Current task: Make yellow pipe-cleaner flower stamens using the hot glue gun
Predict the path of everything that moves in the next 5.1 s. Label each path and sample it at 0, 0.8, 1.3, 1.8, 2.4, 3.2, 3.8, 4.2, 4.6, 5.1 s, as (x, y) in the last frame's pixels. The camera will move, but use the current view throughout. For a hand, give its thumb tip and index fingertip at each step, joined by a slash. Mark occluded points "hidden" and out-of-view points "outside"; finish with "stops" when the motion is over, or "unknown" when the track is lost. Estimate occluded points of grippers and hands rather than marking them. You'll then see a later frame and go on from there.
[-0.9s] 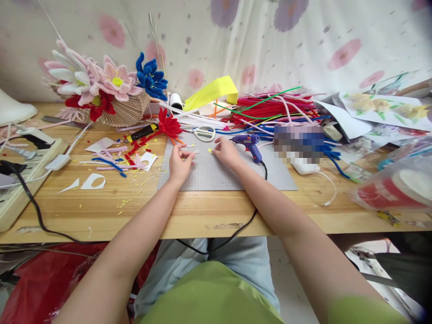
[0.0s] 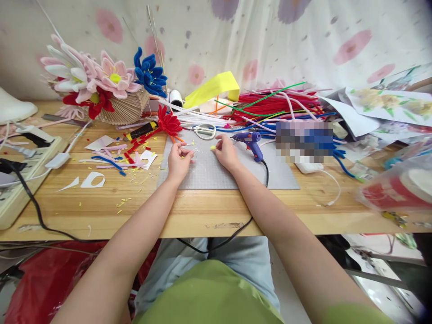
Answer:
small yellow fringed strip: (213, 148) (214, 149) hidden hidden (201, 152) (198, 152) (197, 152) (197, 154) stops
right hand: (215, 150)/(214, 140) (214, 150)/(214, 140) (214, 149)/(216, 138) (215, 144)/(217, 131) (202, 153)/(205, 144) (199, 155)/(203, 145) (198, 154)/(203, 146) (197, 152)/(202, 146) stops

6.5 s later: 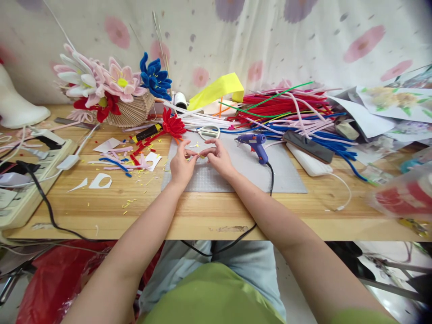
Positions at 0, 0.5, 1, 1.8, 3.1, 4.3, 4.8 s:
left hand: (199, 156)/(191, 142) (197, 152)/(183, 145) (199, 152)/(186, 148) (201, 153)/(187, 146) (199, 150)/(187, 140) (199, 152)/(186, 145) (197, 154)/(193, 151)
right hand: (208, 157)/(205, 143) (200, 156)/(205, 144) (198, 156)/(205, 146) (200, 153)/(207, 144) (199, 154)/(208, 146) (199, 155)/(207, 148) (203, 158)/(201, 153)

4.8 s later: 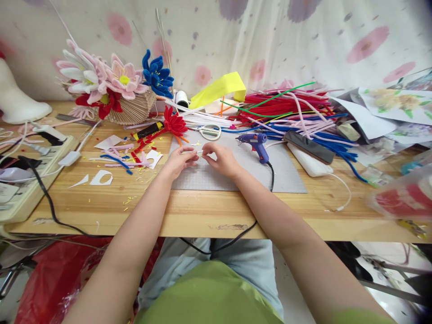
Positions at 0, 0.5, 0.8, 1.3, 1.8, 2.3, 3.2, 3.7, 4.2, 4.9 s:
blue hot glue gun: (256, 142) (256, 142) (256, 142) (256, 142) (256, 142) (256, 142) (254, 142) (227, 153) stops
left hand: (198, 153)/(194, 150) (199, 156)/(193, 151) (198, 152)/(188, 145) (200, 151)/(193, 144) (202, 154)/(191, 146) (200, 153)/(187, 147) (196, 152)/(182, 147) (198, 155)/(184, 149) stops
right hand: (204, 157)/(202, 151) (203, 158)/(200, 151) (199, 156)/(206, 147) (200, 156)/(209, 148) (199, 158)/(207, 150) (200, 156)/(207, 149) (249, 152)/(254, 148) (220, 161)/(219, 159) stops

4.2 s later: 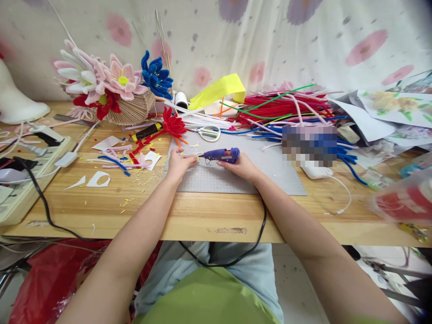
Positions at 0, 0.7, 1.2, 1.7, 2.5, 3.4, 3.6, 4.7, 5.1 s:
blue hot glue gun: (224, 156) (224, 156) (224, 156) (225, 156) (223, 157) (248, 143) stops
right hand: (216, 163)/(216, 161) (216, 164)/(216, 161) (217, 163)/(216, 160) (217, 163)/(216, 160) (217, 165)/(217, 163) (236, 147)/(242, 155) (239, 146)/(244, 154) (193, 160)/(198, 148) (198, 160)/(205, 152)

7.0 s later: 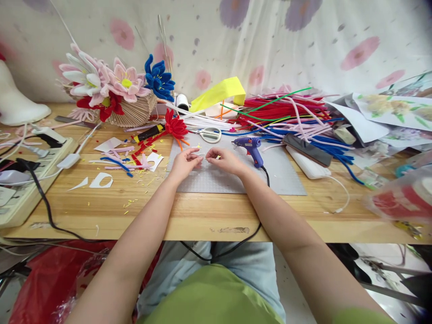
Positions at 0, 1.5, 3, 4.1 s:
left hand: (203, 157)/(199, 149) (167, 143)/(167, 138) (194, 154)/(198, 145) (194, 153)/(193, 148)
right hand: (208, 160)/(207, 161) (214, 154)/(214, 158) (215, 155)/(210, 149) (201, 155)/(195, 145)

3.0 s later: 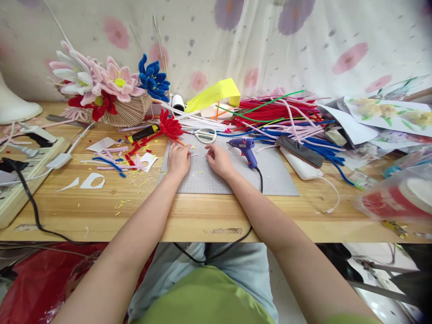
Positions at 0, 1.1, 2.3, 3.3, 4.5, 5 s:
blue hot glue gun: (244, 147) (244, 147) (244, 147) (244, 147) (222, 156) (221, 156)
left hand: (189, 155)/(193, 146) (189, 154)/(188, 149) (183, 158)/(184, 143) (190, 158)/(186, 147) (193, 160)/(189, 145) (193, 160)/(190, 145)
right hand: (209, 156)/(204, 149) (195, 156)/(190, 146) (199, 155)/(195, 140) (234, 125)/(234, 113) (215, 163)/(216, 161) (215, 163)/(215, 160)

